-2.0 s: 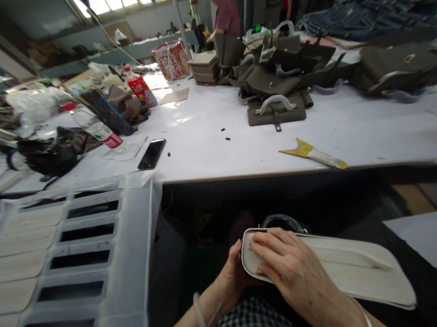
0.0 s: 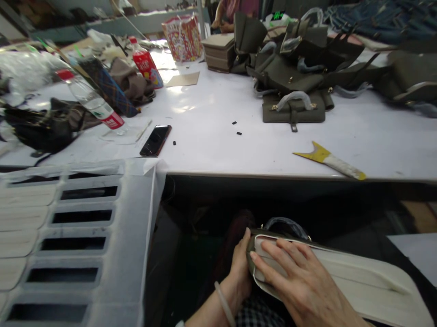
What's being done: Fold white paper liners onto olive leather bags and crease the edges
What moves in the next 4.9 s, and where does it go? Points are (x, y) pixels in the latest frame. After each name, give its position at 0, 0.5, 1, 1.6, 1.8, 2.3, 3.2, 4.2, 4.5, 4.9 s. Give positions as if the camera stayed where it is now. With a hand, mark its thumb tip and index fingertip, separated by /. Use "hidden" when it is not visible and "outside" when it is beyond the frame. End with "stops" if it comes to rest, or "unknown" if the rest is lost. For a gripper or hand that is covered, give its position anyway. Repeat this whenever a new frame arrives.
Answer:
olive leather bag with white liner: (338, 283) (347, 288) (343, 281) (340, 289) (315, 269) (311, 265) (348, 287) (309, 271) (310, 271) (322, 273)
right hand: (284, 271)/(254, 256) (275, 270)/(255, 259) (281, 267)/(264, 256) outside (375, 266)/(344, 260) (363, 256)/(334, 255) unknown

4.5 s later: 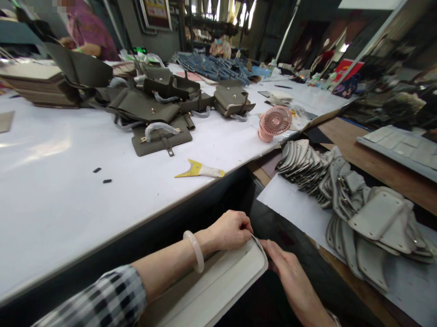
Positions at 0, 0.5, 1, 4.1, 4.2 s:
olive leather bag with white liner: (208, 289) (213, 284) (216, 278) (214, 291) (215, 289)
left hand: (247, 233)/(252, 237) (244, 236)/(251, 240) (246, 237)/(251, 241) (232, 269)/(234, 242) (233, 269)/(234, 245)
right hand: (263, 241)/(249, 240) (255, 236)/(250, 254) (248, 239)/(251, 257) (196, 207)/(201, 221) (192, 214)/(199, 230)

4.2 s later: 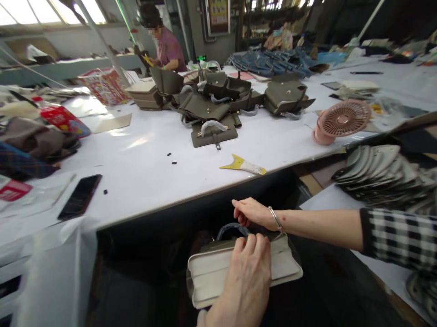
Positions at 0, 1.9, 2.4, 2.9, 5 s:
right hand: (230, 201)/(235, 217) (198, 249)/(197, 257) (194, 256)/(187, 254) (204, 256)/(191, 249) unknown

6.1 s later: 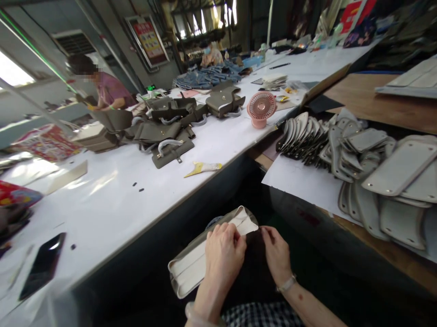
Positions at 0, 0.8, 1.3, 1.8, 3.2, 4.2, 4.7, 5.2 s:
olive leather bag with white liner: (212, 254) (213, 250) (211, 248) (207, 251) hidden (213, 243) (219, 228) (220, 232)
left hand: (238, 235)/(238, 244) (226, 250)/(229, 257) (209, 265)/(213, 273) (192, 282)/(193, 284) unknown
right hand: (261, 227)/(257, 230) (246, 259)/(234, 243) (226, 279)/(212, 264) (209, 297)/(191, 283) (233, 273)/(224, 262) unknown

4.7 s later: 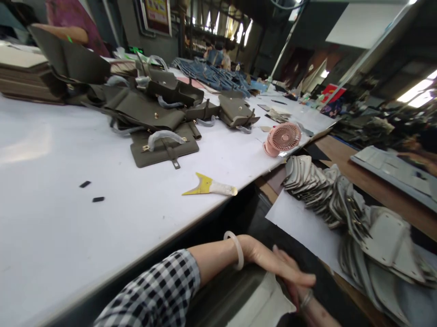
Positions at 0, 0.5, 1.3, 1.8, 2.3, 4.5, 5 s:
olive leather bag with white liner: (236, 300) (239, 310) outside (244, 325) (244, 319) outside outside
yellow notched scraper tool: (210, 187) (208, 187) outside outside outside (254, 256) (262, 262)

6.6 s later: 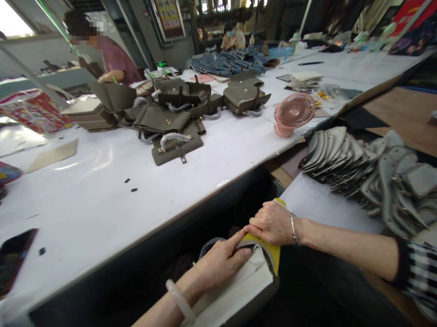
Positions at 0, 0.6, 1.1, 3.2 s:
olive leather bag with white liner: (232, 286) (233, 293) (229, 303) hidden
yellow notched scraper tool: (268, 236) (270, 242) (274, 251) (222, 271)
left hand: (249, 250)/(251, 231) (250, 251)/(252, 252) (251, 253)/(251, 256) unknown
right hand: (245, 227)/(258, 229) (245, 232)/(259, 233) (248, 232)/(262, 237) (198, 269)/(222, 262)

